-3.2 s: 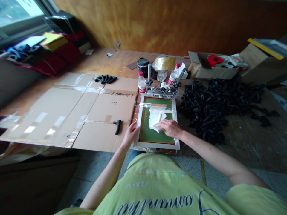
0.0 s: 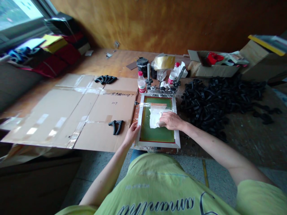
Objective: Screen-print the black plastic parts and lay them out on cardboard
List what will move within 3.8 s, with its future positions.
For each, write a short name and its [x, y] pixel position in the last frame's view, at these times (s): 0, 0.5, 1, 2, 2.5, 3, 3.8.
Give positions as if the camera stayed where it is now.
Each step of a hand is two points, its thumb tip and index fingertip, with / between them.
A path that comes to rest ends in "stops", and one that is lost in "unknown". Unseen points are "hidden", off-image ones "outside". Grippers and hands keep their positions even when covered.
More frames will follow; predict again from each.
screen-printing frame with green mesh: [157, 121] [158, 121] [171, 79] [165, 80] [165, 80] [160, 121] [157, 120]
ink-covered squeegee: [160, 118] [158, 107] hidden hidden hidden [160, 99] [161, 117]
black plastic handle part: hidden hidden [158, 120] hidden hidden [110, 129] [110, 129]
left hand: [140, 126]/[140, 123] [140, 125]/[138, 120] [124, 81]/[135, 82] unknown
right hand: [161, 124]/[161, 124] [157, 111]/[155, 104] [165, 118]/[168, 118] [207, 114]/[205, 112] [168, 119]/[166, 116] unknown

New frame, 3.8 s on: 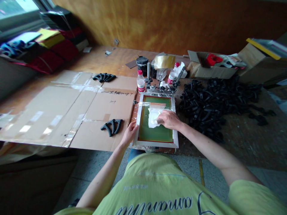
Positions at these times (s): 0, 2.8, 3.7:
ink-covered squeegee: [160, 116] [160, 96] [158, 116]
left hand: [138, 125]/[138, 122] [129, 110]/[136, 111] [139, 124]/[138, 121]
right hand: [160, 122]/[159, 123] [178, 111]/[176, 110] [159, 121]/[157, 121]

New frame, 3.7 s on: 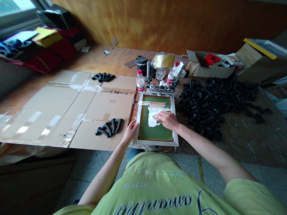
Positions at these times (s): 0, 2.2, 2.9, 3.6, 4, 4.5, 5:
screen-printing frame with green mesh: [157, 119] [173, 85] [173, 85] [173, 85] [173, 85] [173, 85] [160, 117]
ink-covered squeegee: [158, 115] hidden hidden [160, 77] stops
black plastic handle part: [119, 125] [119, 125] [118, 123] [107, 90] [108, 87] stops
black plastic handle part: [113, 125] [113, 125] [112, 123] [101, 88] [103, 85] stops
black plastic handle part: [108, 128] [108, 128] [106, 126] [96, 88] [98, 84] stops
black plastic handle part: [102, 131] [102, 131] [100, 129] [90, 87] [93, 83] [95, 86] [95, 86]
black plastic handle part: hidden [97, 135] [95, 134] [86, 89] [88, 85] [90, 87] [90, 87]
black plastic handle part: hidden [201, 113] [156, 120] [153, 119] [154, 119] [153, 120] hidden
left hand: [139, 123]/[138, 120] [103, 133]/[102, 138] [119, 128]/[113, 128] [106, 95]/[103, 93] [107, 91]/[104, 87] [121, 85]/[123, 83] [128, 109]/[136, 110]
right hand: [159, 120]/[156, 120] [198, 113]/[203, 111] [160, 121]/[157, 118] [159, 121]/[155, 117] [159, 121]/[156, 118] [153, 126]/[149, 117] [180, 108]/[178, 105]

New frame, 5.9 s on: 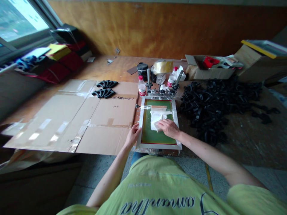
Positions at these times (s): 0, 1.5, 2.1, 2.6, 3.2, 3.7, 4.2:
screen-printing frame with green mesh: [159, 123] [167, 84] [167, 84] [159, 123] [158, 122] [158, 122] [169, 98]
ink-covered squeegee: [159, 123] hidden hidden [160, 108] [161, 125] [160, 119] [161, 86]
black plastic handle part: hidden [198, 111] [158, 123] hidden hidden hidden [117, 134]
right hand: [161, 126]/[159, 127] [197, 113]/[192, 112] [160, 124]/[157, 122] [182, 110]/[178, 109] [162, 127]/[161, 129] [157, 124]/[155, 121] [175, 110]/[176, 110]

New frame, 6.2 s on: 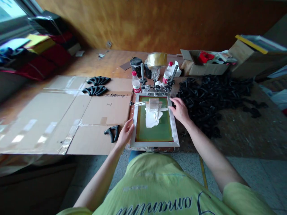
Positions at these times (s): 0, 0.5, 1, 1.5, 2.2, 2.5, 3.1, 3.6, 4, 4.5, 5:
screen-printing frame with green mesh: [155, 120] [154, 119] [154, 120] [161, 100] [161, 78] stops
ink-covered squeegee: [154, 106] [156, 123] [156, 118] [154, 85] stops
black plastic handle part: hidden hidden hidden [156, 121] [156, 121] [156, 121] [132, 118] [111, 121] [107, 128] [101, 137] [105, 135]
black plastic handle part: hidden hidden hidden hidden hidden hidden hidden [196, 119] [177, 117] [160, 118] [152, 121]
left hand: [135, 125]/[133, 120] [136, 126]/[136, 124] [136, 125]/[135, 123] [115, 90]/[128, 93] [138, 131]/[137, 130] [133, 128]/[134, 129] [134, 118]/[131, 115] [113, 126]/[106, 126] [112, 133]/[106, 136] [105, 141]/[103, 144] [105, 135]/[103, 135]
right hand: [170, 107]/[170, 100] [158, 125]/[156, 127] [154, 122]/[151, 121] [171, 105]/[173, 107] [157, 130]/[156, 130] [189, 118]/[188, 117] [201, 117]/[203, 117] [193, 118]/[196, 116] [173, 118]/[175, 115] [162, 122]/[160, 121] [157, 123]/[152, 120]

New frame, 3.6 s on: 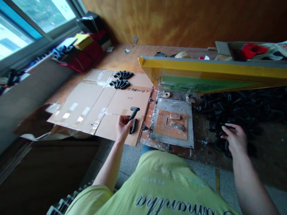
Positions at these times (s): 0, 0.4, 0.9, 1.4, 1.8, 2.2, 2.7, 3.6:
screen-printing frame with green mesh: [202, 76] [202, 76] [202, 76] [202, 76] [202, 76] [177, 123] [173, 120] [173, 121]
ink-covered squeegee: [184, 84] [184, 84] [184, 84] [184, 84] [184, 84] [184, 84] [175, 115] [175, 113]
black plastic handle part: [132, 115] [129, 121] [121, 127] [125, 126] stops
black plastic handle part: [226, 128] [197, 123] [177, 121] [171, 122] [176, 123] hidden hidden hidden
left hand: [133, 119]/[127, 119] [131, 126]/[126, 128] [124, 131]/[122, 133] [125, 125]/[122, 125] [143, 81]/[148, 80] [152, 117]/[153, 114] [154, 122]/[152, 117] [154, 121]/[152, 116]
right hand: [221, 127]/[226, 125] [196, 122]/[197, 119] [182, 124]/[178, 122] [175, 124]/[170, 120] [164, 134]/[162, 126] [198, 105]/[199, 100] [177, 116]/[175, 116] [172, 118]/[169, 113]

